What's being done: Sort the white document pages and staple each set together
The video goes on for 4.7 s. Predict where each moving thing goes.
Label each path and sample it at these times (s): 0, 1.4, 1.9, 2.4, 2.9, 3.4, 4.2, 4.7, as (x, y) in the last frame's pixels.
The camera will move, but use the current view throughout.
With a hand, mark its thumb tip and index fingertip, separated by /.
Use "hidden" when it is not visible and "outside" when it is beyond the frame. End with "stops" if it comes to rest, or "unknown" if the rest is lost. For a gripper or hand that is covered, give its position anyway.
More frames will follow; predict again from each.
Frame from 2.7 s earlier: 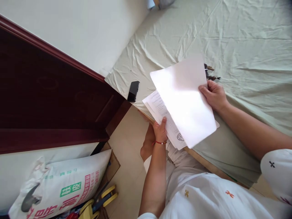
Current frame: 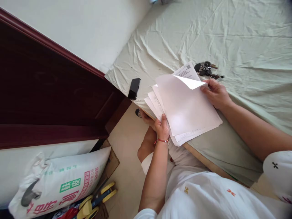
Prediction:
stack of white document pages: (186, 108) (191, 101) (190, 104) (188, 104) (188, 104) (187, 103) (190, 102) (187, 103)

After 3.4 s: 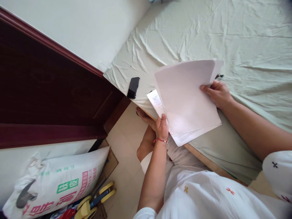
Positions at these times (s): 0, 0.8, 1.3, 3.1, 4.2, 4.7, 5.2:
stack of white document pages: (186, 102) (190, 101) (187, 102) (187, 106) (187, 105) (191, 98) (185, 108)
left hand: (163, 113)/(165, 109) (161, 114)/(164, 109) (161, 114)/(165, 111) (162, 115)/(166, 115) (160, 115)/(162, 115) (160, 115)/(164, 114) (161, 114)/(165, 112)
right hand: (199, 87)/(200, 84) (207, 81)/(209, 78) (199, 89)/(199, 88) (195, 93)/(195, 88) (197, 90)/(197, 87) (212, 79)/(215, 74) (216, 74)/(215, 77)

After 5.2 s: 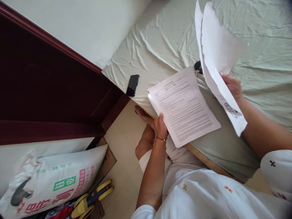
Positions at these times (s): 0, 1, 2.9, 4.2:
right hand: (217, 73)/(216, 76) (199, 87)/(198, 87) (213, 75)/(216, 82) (193, 93)/(195, 85)

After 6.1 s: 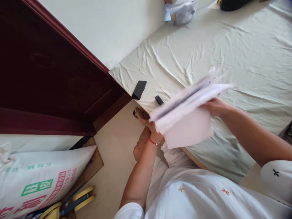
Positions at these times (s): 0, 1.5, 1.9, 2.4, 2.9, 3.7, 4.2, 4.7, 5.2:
stack of white document pages: (187, 113) (197, 140) stops
left hand: (168, 116)/(166, 115) (182, 126)/(180, 128) (180, 125)/(180, 124) (179, 125)/(178, 122) (180, 126)/(179, 123) stops
right hand: (193, 105)/(189, 103) (169, 121)/(169, 122) (172, 113)/(174, 116) (170, 115)/(168, 116) (170, 115)/(165, 114) (173, 116)/(169, 116) stops

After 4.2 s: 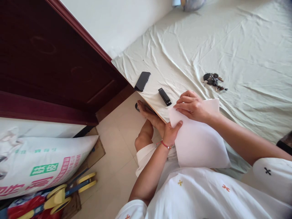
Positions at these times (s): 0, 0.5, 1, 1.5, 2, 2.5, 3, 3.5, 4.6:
right hand: (177, 110)/(173, 110) (177, 110)/(174, 111) (176, 110)/(172, 110) (179, 107)/(178, 109) (182, 105)/(181, 108) (180, 105)/(176, 104) (179, 107)/(179, 109) (176, 109)/(176, 111) (171, 111)/(175, 112)

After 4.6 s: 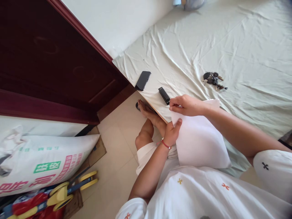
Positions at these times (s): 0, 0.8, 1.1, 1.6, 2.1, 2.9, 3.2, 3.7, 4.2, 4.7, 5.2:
stack of white document pages: (199, 134) (196, 127) (196, 127) (200, 128) (201, 130) (202, 133) (203, 132) (199, 128) (202, 127) (197, 125) (205, 119)
left hand: (182, 118)/(184, 117) (175, 116)/(176, 114) (174, 115)/(174, 112) (170, 111)/(171, 109) (170, 114)/(172, 114) (172, 117)/(172, 120) (171, 119)/(172, 121) (168, 116)/(169, 116) (167, 114)/(168, 117) (162, 112)/(164, 113) (175, 110)/(171, 111)

